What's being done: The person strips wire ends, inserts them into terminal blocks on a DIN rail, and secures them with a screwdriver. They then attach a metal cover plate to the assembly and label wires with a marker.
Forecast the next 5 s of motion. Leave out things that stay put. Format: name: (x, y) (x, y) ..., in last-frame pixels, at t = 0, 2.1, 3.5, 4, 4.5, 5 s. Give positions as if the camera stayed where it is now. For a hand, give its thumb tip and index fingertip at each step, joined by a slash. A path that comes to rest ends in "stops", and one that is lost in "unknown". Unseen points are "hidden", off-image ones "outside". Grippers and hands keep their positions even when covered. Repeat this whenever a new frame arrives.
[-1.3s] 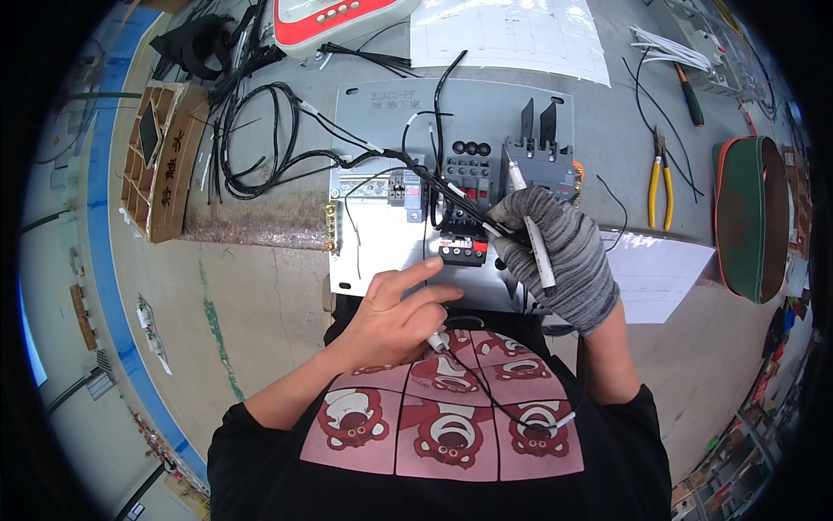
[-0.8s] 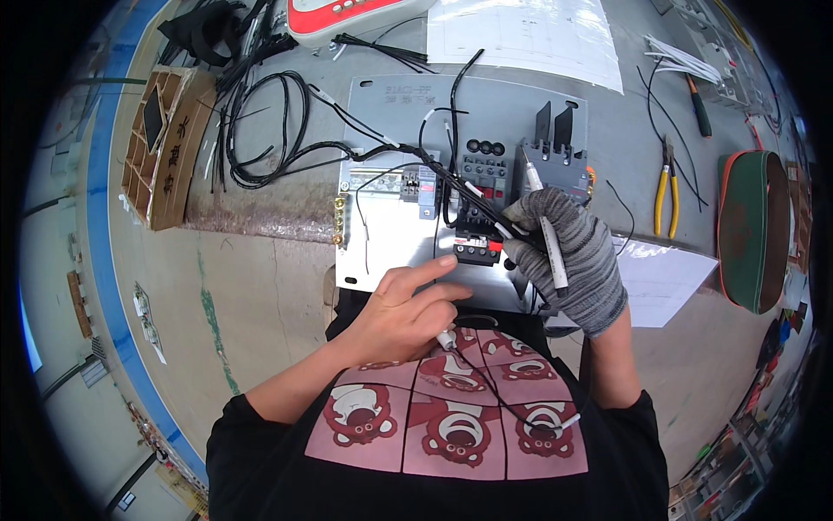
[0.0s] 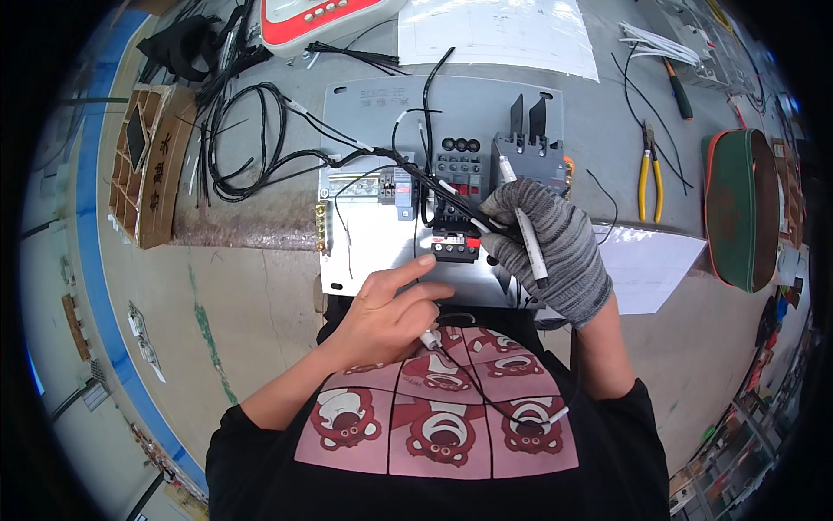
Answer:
white marker pen: (525, 221) (543, 218) (633, 133) (631, 136) (548, 220) (506, 234)
white marker cap: (428, 340) (423, 337) (423, 324) (421, 320) (420, 320) (419, 332)
short black wire with white sleeves: (488, 400) (482, 398) (497, 334) (501, 336) (499, 335) (477, 321)
left hand: (420, 315)/(418, 322) (416, 316)/(410, 320) (417, 298)/(412, 304) (412, 296)/(414, 299) (415, 296)/(414, 302) (409, 306)/(416, 305)
right hand: (490, 240)/(496, 208) (512, 232)/(506, 212) (629, 122)/(598, 94) (619, 121)/(595, 96) (513, 233)/(494, 209) (480, 251)/(467, 230)

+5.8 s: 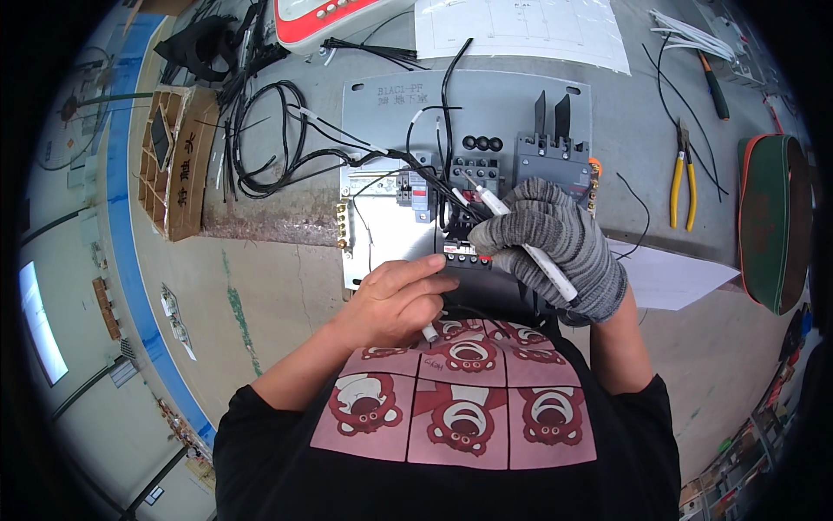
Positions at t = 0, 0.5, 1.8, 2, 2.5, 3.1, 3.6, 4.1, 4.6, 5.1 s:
white marker pen: (525, 241) (524, 240) (527, 242) (527, 242) (525, 241) (525, 240) (642, 202) (741, 185) (615, 32) (604, 39)
white marker cap: (429, 333) (428, 332) (430, 333) (429, 333) (428, 333) (428, 331) (396, 316) (336, 240) (293, 233) (347, 274)
short black wire with white sleeves: (489, 322) (491, 321) (484, 316) (483, 316) (484, 316) (485, 316) (458, 301) (429, 285) (382, 296) (420, 281)
left hand: (424, 307)/(422, 311) (429, 307)/(423, 309) (430, 308)/(425, 310) (429, 308)/(424, 310) (432, 305)/(421, 311) (428, 305)/(420, 312) (416, 295)/(410, 297) (353, 232)/(359, 230) (311, 224)/(313, 224) (373, 268)/(371, 264)
right hand: (499, 258)/(486, 240) (496, 261)/(484, 240) (496, 261)/(489, 245) (495, 261)/(485, 243) (496, 261)/(485, 243) (508, 262)/(479, 231) (611, 212)/(599, 173) (717, 149)/(729, 137) (576, 6)/outside (584, 26)/(574, 20)

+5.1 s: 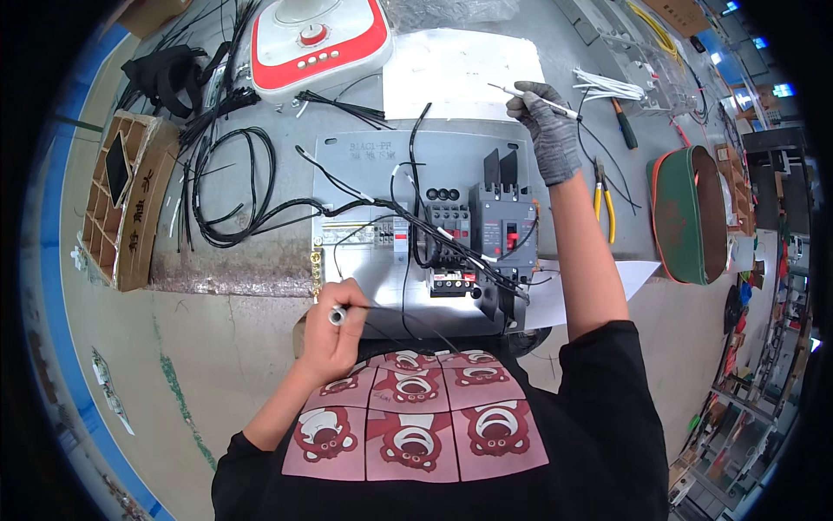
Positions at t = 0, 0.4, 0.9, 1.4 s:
white marker cap: (337, 315) (394, 354) stops
short black wire with white sleeves: (407, 314) (452, 340) stops
left hand: (362, 307)/(360, 303) (402, 337)/(405, 328) (412, 334)/(409, 327) (407, 336)/(403, 331)

